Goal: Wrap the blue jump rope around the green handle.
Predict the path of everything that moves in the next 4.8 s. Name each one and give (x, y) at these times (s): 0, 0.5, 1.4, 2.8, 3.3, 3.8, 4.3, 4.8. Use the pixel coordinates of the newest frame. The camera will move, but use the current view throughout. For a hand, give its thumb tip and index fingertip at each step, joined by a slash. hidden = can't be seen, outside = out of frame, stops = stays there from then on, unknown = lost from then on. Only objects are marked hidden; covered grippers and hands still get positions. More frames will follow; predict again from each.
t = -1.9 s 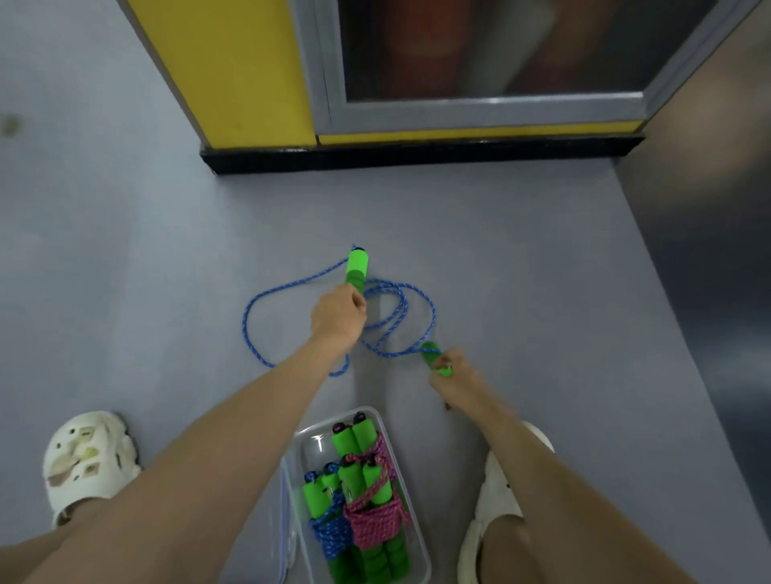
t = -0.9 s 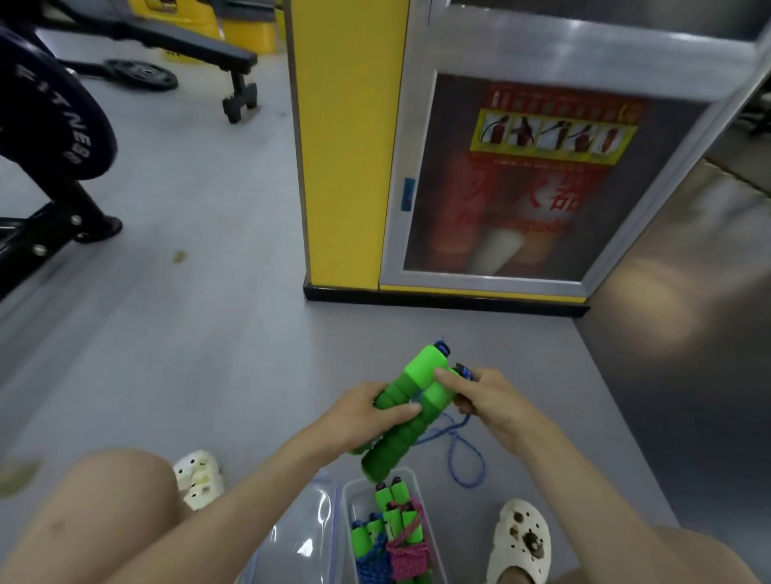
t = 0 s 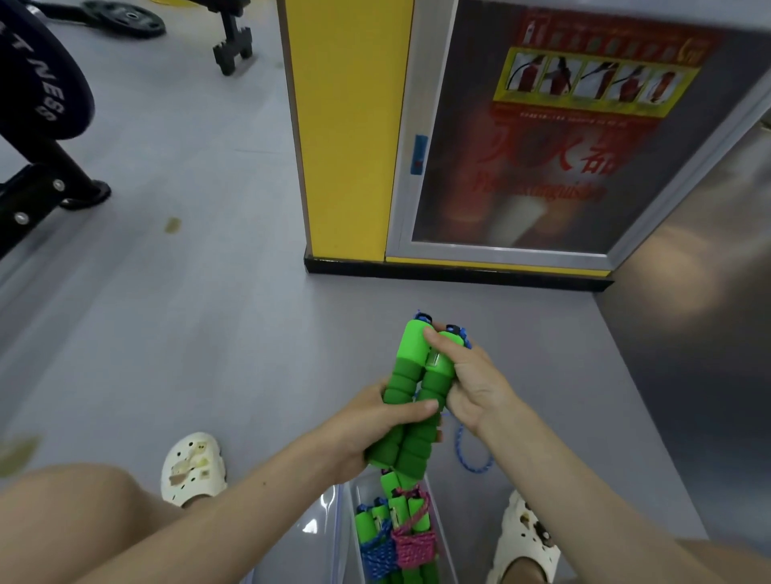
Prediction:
blue jump rope with green handles: (417, 391) (410, 385) (323, 335) (386, 369) (379, 360) (376, 357) (374, 356) (386, 354)
left hand: (439, 411)/(438, 397) (429, 407)/(429, 392) (344, 341)/(349, 337) (390, 384)/(408, 384) (384, 373)/(404, 375) (386, 368)/(401, 368) (387, 366)/(400, 366) (395, 381)/(388, 365)
right hand: (417, 335)/(425, 328) (425, 336)/(425, 341) (436, 359)/(452, 383) (428, 345)/(435, 338) (440, 351)/(438, 346) (440, 354)/(439, 339) (415, 368)/(419, 364) (408, 368)/(401, 383)

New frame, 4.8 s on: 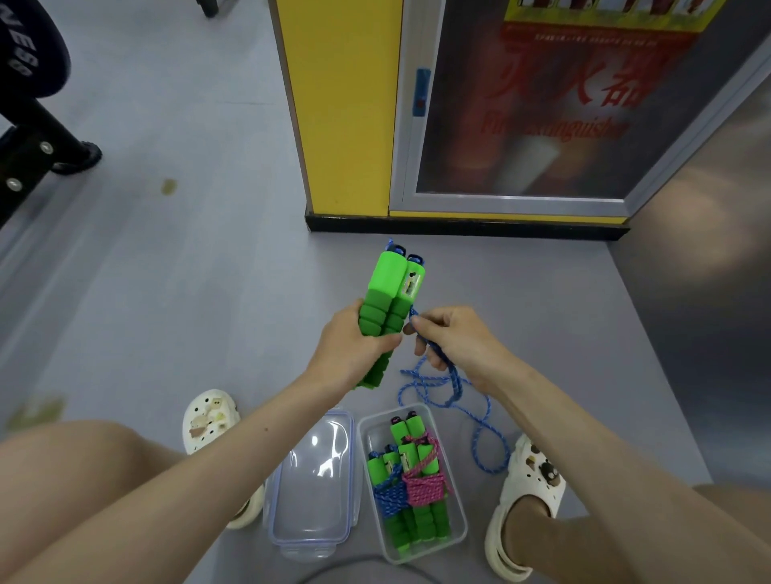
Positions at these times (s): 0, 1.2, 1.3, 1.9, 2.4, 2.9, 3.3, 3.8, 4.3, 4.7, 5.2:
blue jump rope with green handles: (389, 306) (411, 333) (409, 337) (398, 330) (405, 322) (417, 322) (400, 330) (380, 320) (395, 318) stops
left hand: (400, 333)/(392, 317) (428, 338)/(424, 354) (424, 347)/(427, 355) (407, 356)/(401, 349) (357, 359)/(367, 325) (418, 366)/(388, 320) (414, 342)/(400, 314) (390, 348)/(384, 294) (376, 349)/(383, 280) (357, 350)/(399, 284) (352, 366)/(374, 299)
right hand: (413, 319)/(405, 334) (412, 309)/(422, 333) (413, 308)/(422, 334) (414, 332)/(418, 348) (414, 342)/(398, 358) (423, 305)/(416, 332) (427, 303)/(413, 325) (407, 339)/(403, 336) (411, 343)/(408, 362) (405, 338)/(399, 352) (402, 298)/(397, 344)

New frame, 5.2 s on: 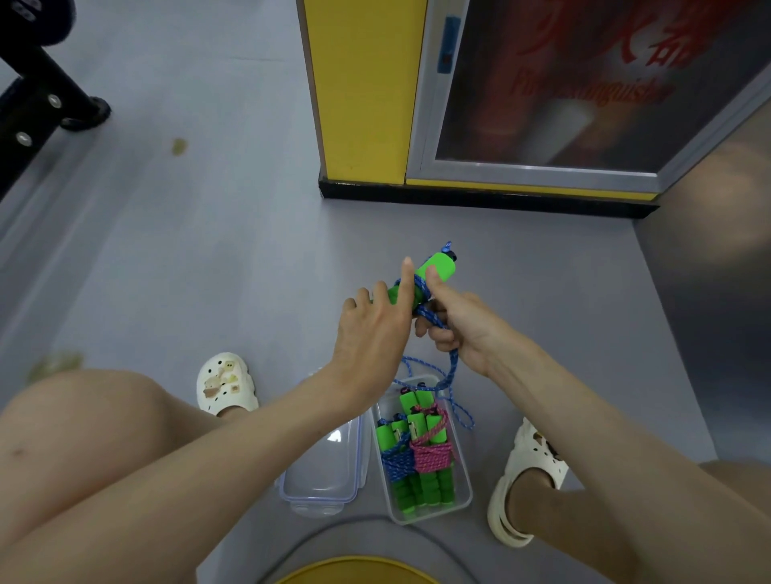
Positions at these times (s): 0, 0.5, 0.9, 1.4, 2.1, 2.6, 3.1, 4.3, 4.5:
blue jump rope with green handles: (417, 288) (426, 293) (410, 289) (409, 287) (394, 272) (396, 270) (425, 284) stops
left hand: (367, 333)/(393, 265) (435, 294)/(424, 290) (423, 323)/(420, 292) (409, 322)/(408, 278) (398, 307)/(388, 263) (405, 302)/(402, 271) (425, 320)/(434, 294) (422, 320)/(425, 282) (428, 323)/(433, 286)
right hand: (423, 265)/(416, 312) (441, 274)/(437, 307) (430, 277)/(423, 313) (436, 306)/(429, 313) (439, 296)/(429, 295) (437, 289)/(440, 283) (424, 304)/(412, 300) (439, 313)/(424, 294) (428, 319)/(418, 309)

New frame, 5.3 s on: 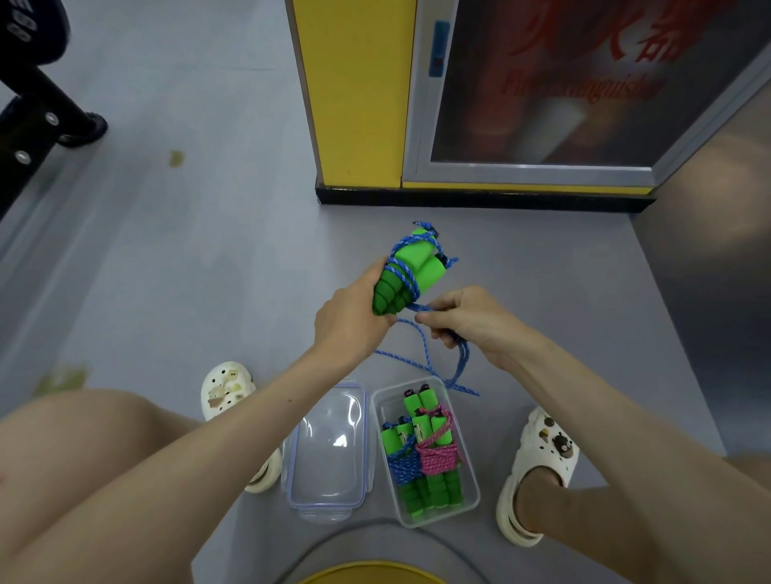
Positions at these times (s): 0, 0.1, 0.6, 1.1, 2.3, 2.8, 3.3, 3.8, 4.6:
blue jump rope with green handles: (404, 275) (401, 275) (414, 270) (426, 278) (407, 271) (416, 271) (437, 277) (411, 284) (409, 270)
left hand: (396, 310)/(390, 251) (387, 307)/(383, 250) (386, 310)/(387, 243) (427, 308)/(409, 251) (392, 303)/(379, 253) (394, 311)/(395, 248) (423, 323)/(427, 260) (420, 307)/(418, 293) (399, 299)/(385, 251)
right hand: (416, 314)/(416, 321) (414, 318)/(412, 321) (417, 295)/(401, 310) (430, 263)/(439, 306) (425, 302)/(410, 317) (424, 308)/(407, 310) (427, 267)/(424, 298) (423, 273)/(418, 309) (422, 310)/(413, 324)

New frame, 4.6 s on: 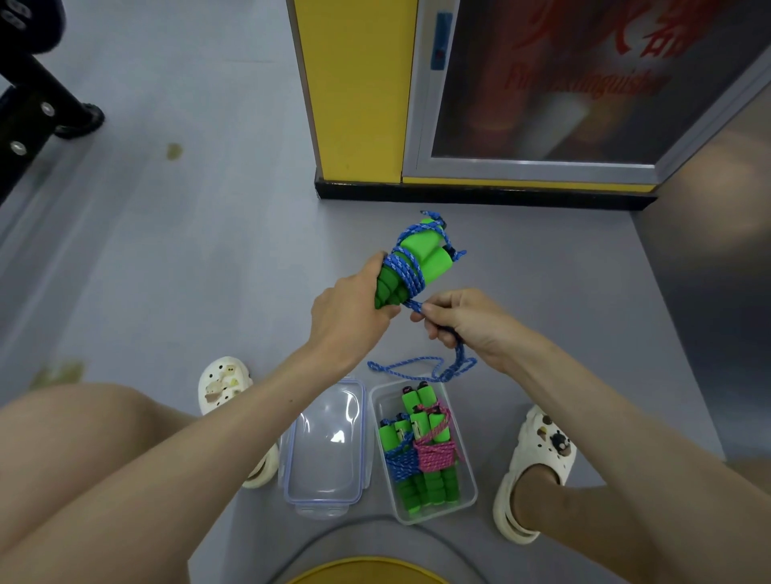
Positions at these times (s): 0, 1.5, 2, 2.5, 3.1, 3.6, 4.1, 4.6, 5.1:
blue jump rope with green handles: (408, 266) (428, 289) (429, 282) (421, 291) (417, 278) (405, 274) (406, 273) (404, 263) (407, 278)
left hand: (398, 295)/(384, 247) (440, 303)/(423, 289) (435, 291)/(419, 270) (418, 281)/(424, 287) (429, 290)/(416, 267) (419, 296)/(405, 285) (418, 302)/(398, 275) (402, 294)/(380, 255) (392, 309)/(382, 266)
right hand: (421, 306)/(412, 320) (446, 243)/(417, 302) (448, 250)/(430, 286) (432, 265)/(421, 294) (438, 245)/(423, 295) (422, 310)/(421, 307) (423, 301)/(414, 315) (422, 308)/(428, 323) (408, 314)/(399, 326)

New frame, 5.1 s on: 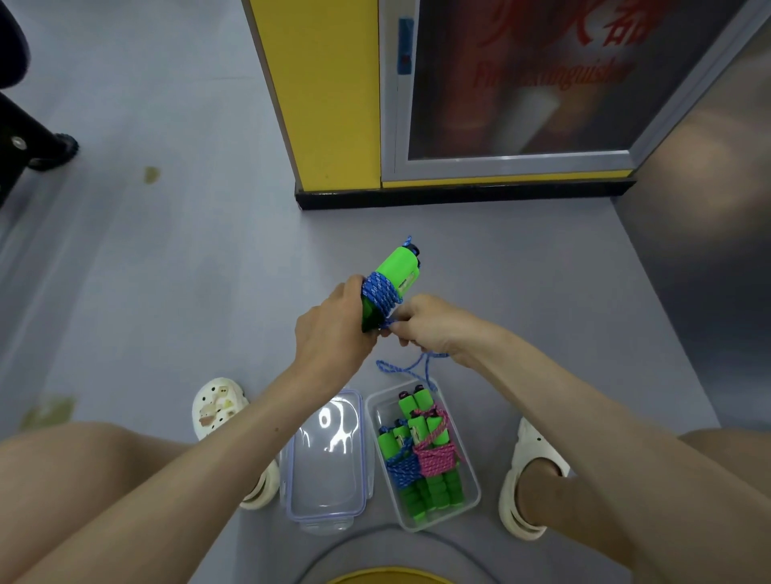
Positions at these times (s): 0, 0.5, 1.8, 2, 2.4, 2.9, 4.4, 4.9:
blue jump rope with green handles: (387, 287) (392, 282) (344, 259) (359, 261) (337, 261) (309, 258) (332, 263) (315, 274)
left hand: (375, 318)/(362, 277) (399, 356)/(381, 268) (365, 288)/(361, 273) (379, 291)/(379, 278) (362, 289)/(347, 275) (338, 281)/(317, 269) (358, 289)/(347, 281) (341, 295)/(324, 288)
right hand: (391, 322)/(383, 336) (382, 310)/(393, 328) (421, 287)/(414, 284) (405, 308)/(401, 306) (416, 282)/(397, 297) (417, 292)/(420, 289) (407, 297)/(418, 314) (429, 312)/(430, 320)

